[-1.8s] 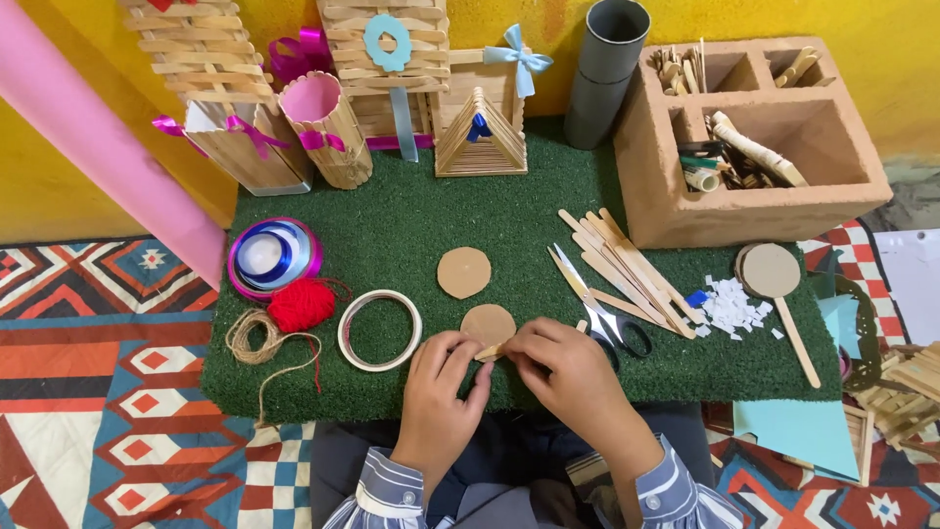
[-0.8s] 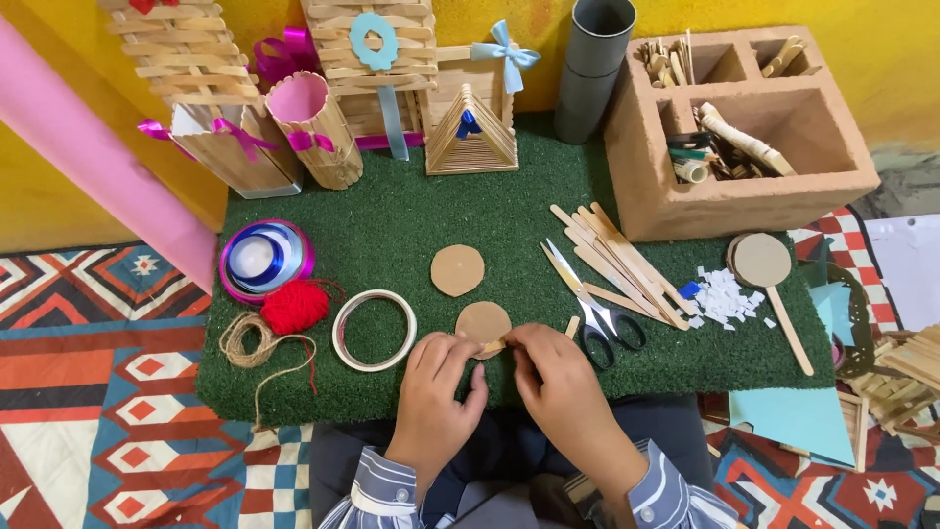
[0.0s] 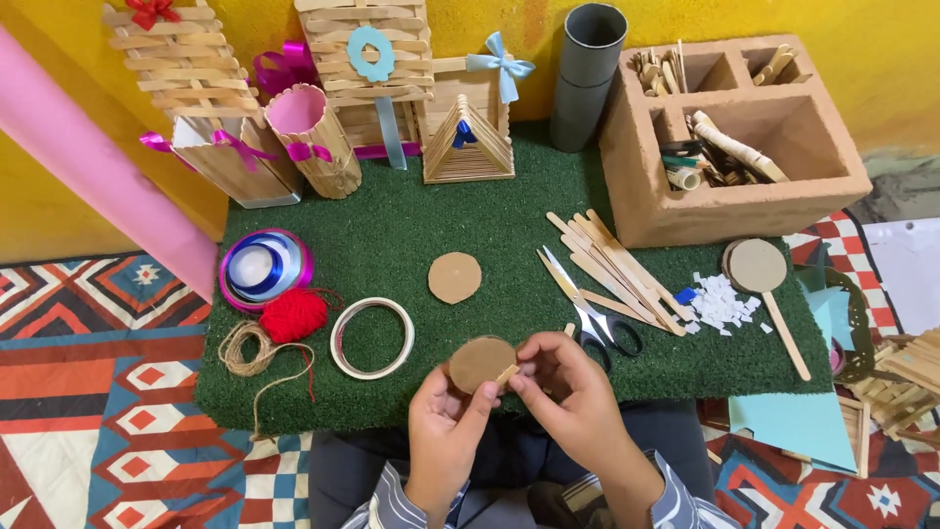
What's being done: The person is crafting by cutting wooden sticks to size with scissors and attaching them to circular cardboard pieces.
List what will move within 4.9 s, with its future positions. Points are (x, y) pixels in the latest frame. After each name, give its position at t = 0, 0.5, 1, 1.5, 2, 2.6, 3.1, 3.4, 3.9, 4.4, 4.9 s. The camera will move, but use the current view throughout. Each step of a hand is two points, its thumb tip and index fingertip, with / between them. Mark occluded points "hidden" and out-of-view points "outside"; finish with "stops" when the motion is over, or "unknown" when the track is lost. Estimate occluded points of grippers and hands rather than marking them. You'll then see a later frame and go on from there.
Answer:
round cardboard disc: (482, 366) (484, 397) (465, 374) (476, 376) (490, 396) (484, 399) (479, 397) (480, 394) (474, 392) (466, 390) (451, 400)
short wooden stick piece: (505, 376) (511, 384) (490, 363) (501, 369) (516, 385) (511, 387) (506, 386) (508, 385) (500, 384) (482, 388) (478, 392)
longer cut wooden stick: (568, 331) (568, 331) (568, 331) (566, 387) (536, 391) (534, 407) (529, 409) (530, 411) (520, 413) (506, 415) (504, 419)
left hand: (492, 391)/(483, 358) (515, 408)/(497, 363) (493, 379)/(479, 355) (502, 391)/(479, 344) (521, 416)/(499, 369) (513, 403)/(499, 378) (510, 401)/(499, 378) (510, 400)/(498, 379) (507, 399)/(489, 374) (492, 400)/(481, 377) (489, 405)/(469, 379)
right hand: (516, 387)/(521, 358) (521, 393)/(510, 377) (604, 362)/(606, 339) (567, 392)/(563, 379) (535, 402)/(540, 396) (527, 407)/(533, 402) (528, 414)/(527, 405) (529, 414)/(530, 405) (521, 423)/(523, 408) (522, 455)/(519, 445) (590, 374)/(595, 341)

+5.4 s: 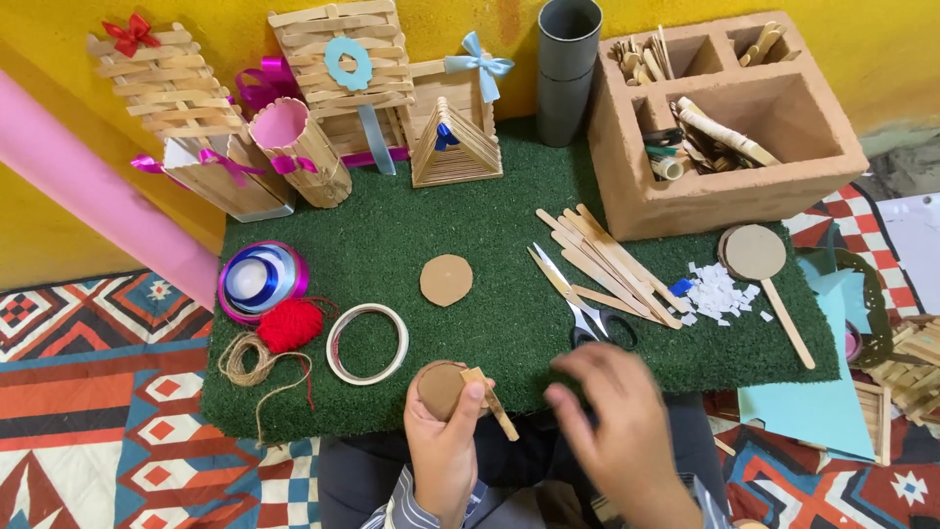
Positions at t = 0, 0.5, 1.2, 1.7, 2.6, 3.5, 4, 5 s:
round cardboard disc: (445, 389) (469, 397) (512, 410) (514, 398) (486, 355) stops
short wooden stick piece: (468, 379) (494, 394) (513, 409) (528, 420) (474, 373) stops
longer cut wooden stick: (496, 406) (560, 360) (538, 337) (538, 337) (491, 371) stops
left hand: (475, 389)/(459, 367) (476, 387)/(473, 366) (505, 396)/(517, 388) (514, 411)/(515, 392) (486, 394)/(462, 327) (487, 392)/(468, 345) (488, 390)/(474, 364) (487, 389)/(474, 366)
right hand: (552, 392)/(558, 366) (569, 388)/(568, 384) (531, 411)/(526, 385) (539, 400)/(534, 389) (512, 395)/(503, 375) stops

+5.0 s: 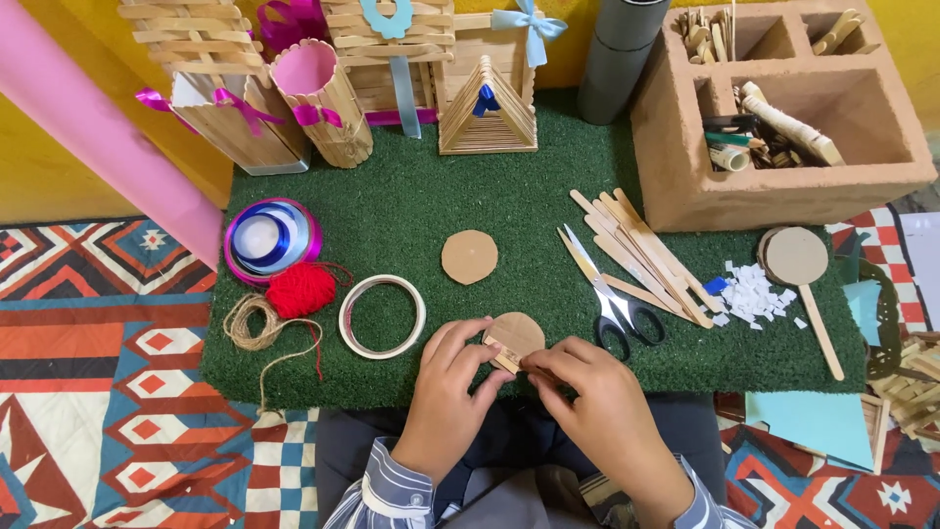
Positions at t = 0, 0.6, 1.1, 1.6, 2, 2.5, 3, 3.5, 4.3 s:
longer cut wooden stick: (514, 357) (512, 356) (512, 357) (515, 355) (566, 312) (561, 321) stops
left hand: (509, 377)/(499, 352) (504, 375)/(481, 361) (501, 373)/(487, 367) (505, 373)/(480, 334) (526, 375)/(499, 328) (509, 377)/(505, 348) (501, 370)/(505, 344) (500, 374)/(507, 340) (503, 373)/(506, 349)
right hand: (536, 382)/(528, 368) (537, 381)/(526, 367) (535, 382)/(529, 370) (541, 379)/(534, 363) (589, 339)/(588, 330) (525, 381)/(527, 358) (527, 376)/(518, 362) (531, 374)/(525, 361) (528, 392)/(524, 374)

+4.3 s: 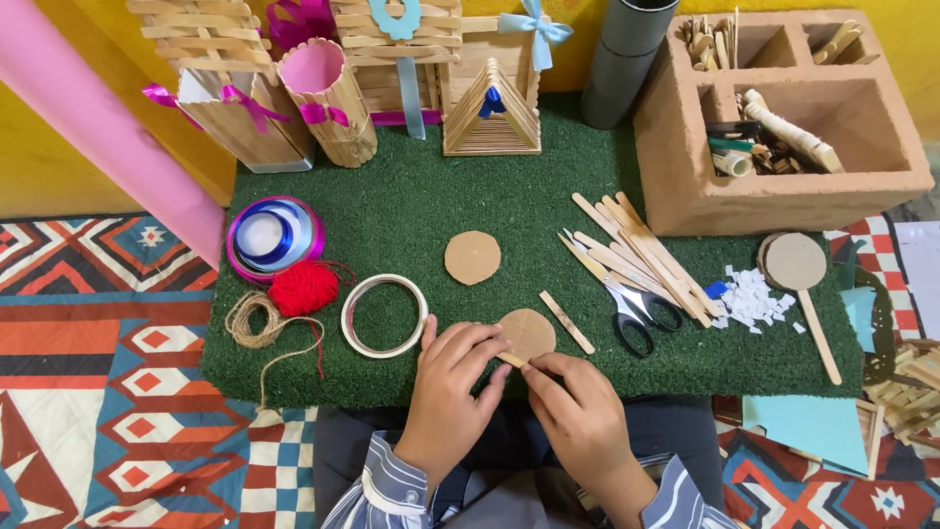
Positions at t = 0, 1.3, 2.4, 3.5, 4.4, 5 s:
round cardboard disc: (526, 336) (527, 336) (527, 326) (537, 348) stops
short wooden stick piece: (511, 359) (514, 359) (514, 348) (522, 371) (527, 374) (529, 375)
longer cut wooden stick: (567, 322) (567, 322) (570, 322) (537, 367) (543, 369) (543, 372)
right hand: (531, 389)/(527, 370) (535, 388)/(527, 367) (590, 353)/(590, 334) (567, 402)/(548, 378) (577, 394)/(557, 376) (572, 402)/(554, 384)

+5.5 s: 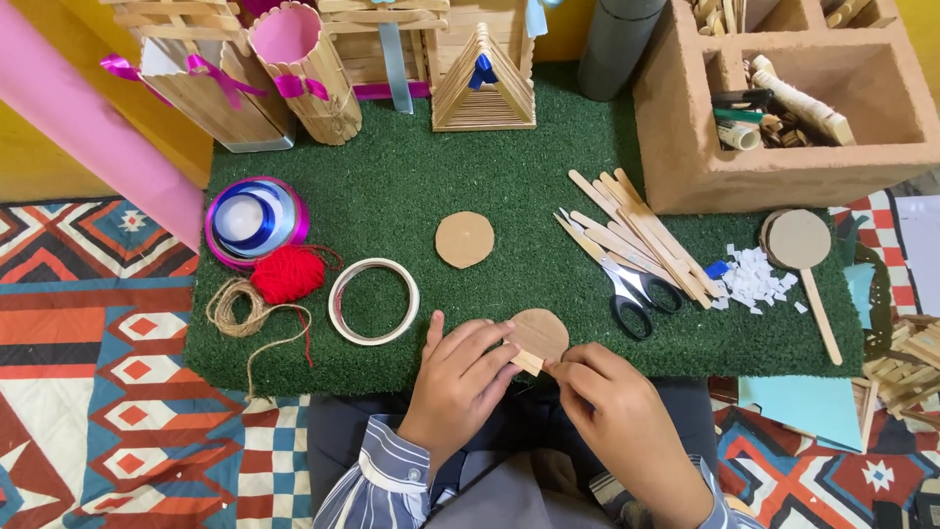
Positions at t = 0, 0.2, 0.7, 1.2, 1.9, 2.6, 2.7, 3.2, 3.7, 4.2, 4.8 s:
round cardboard disc: (538, 338) (537, 338) (537, 337) (535, 334) (543, 375) (574, 393) (575, 397) (585, 399) (556, 380) (562, 334) (548, 336)
short wooden stick piece: (526, 364) (525, 364) (517, 359) (516, 355) (514, 392) (537, 395) (538, 395) (551, 394) (528, 372) (532, 332) (526, 347)
longer cut wooden stick: (539, 363) (538, 363) (540, 365) (531, 355) (532, 398) (549, 410) (548, 409) (559, 401) (530, 390) (544, 351) (543, 356)
left hand: (515, 365)/(518, 349) (513, 364)/(517, 346) (514, 365)/(515, 348) (511, 363)/(495, 315) (523, 393)/(514, 385) (535, 396)/(535, 394) (539, 397)/(534, 398) (556, 415)/(550, 397) (532, 382)/(527, 388) (490, 360)/(501, 327) (519, 368)/(525, 348)
right hand: (561, 386)/(548, 373) (556, 389)/(550, 372) (531, 374)/(534, 360) (533, 377)/(538, 365) (552, 411)/(576, 356) (555, 407)/(554, 375) (556, 408)/(556, 378) (570, 401)/(566, 382) (545, 359)/(541, 361) (539, 307)/(530, 308) (569, 346)/(578, 321)

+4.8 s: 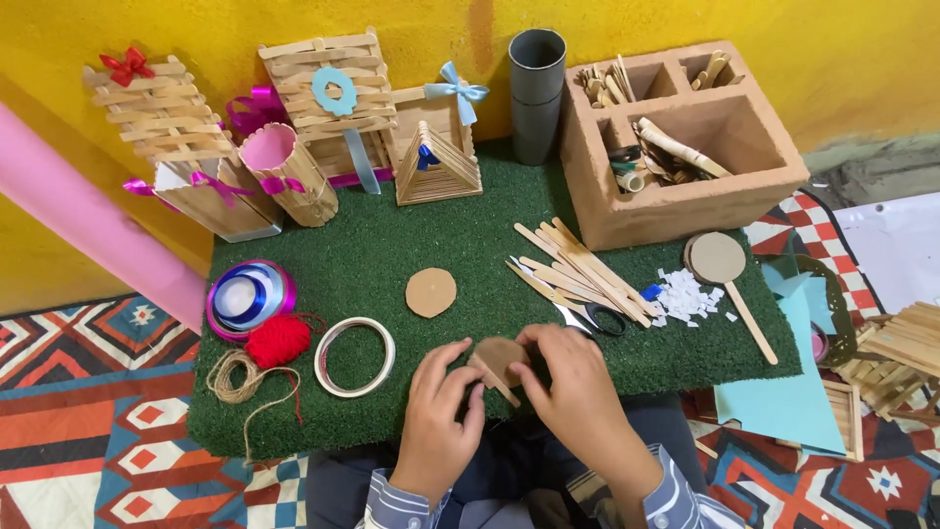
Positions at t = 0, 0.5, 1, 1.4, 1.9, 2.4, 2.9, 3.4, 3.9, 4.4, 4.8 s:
round cardboard disc: (499, 363) (468, 397) (455, 396) (437, 394) (442, 394) (449, 400) stops
short wooden stick piece: (482, 375) (494, 414) (486, 406) hidden hidden hidden hidden hidden hidden hidden hidden
longer cut wooden stick: (496, 381) (499, 400) (485, 393) (471, 387) (473, 387) (481, 390) (487, 395) stops
black-handled scissors: (561, 304) (560, 306) (564, 307) (569, 323) (512, 432) (502, 424) (504, 428) (507, 430) stops
left hand: (480, 395)/(481, 376) (482, 412)/(475, 384) (477, 405)/(462, 369) (462, 395)/(453, 374) (465, 397)/(461, 380) (473, 399)/(471, 390) (481, 404)/(480, 397) (480, 404)/(477, 392) (476, 404)/(471, 387) (486, 410)/(481, 397) (484, 405)/(479, 391)
right hand: (517, 369)/(521, 347) (577, 338)/(575, 311) (586, 342)/(581, 304) (598, 362)/(583, 323) (490, 496)/(498, 420) (476, 483)/(484, 420) (481, 486)/(482, 429) (478, 470)/(494, 445) (482, 468)/(503, 450) (483, 479)/(502, 450) (482, 470)/(505, 452)

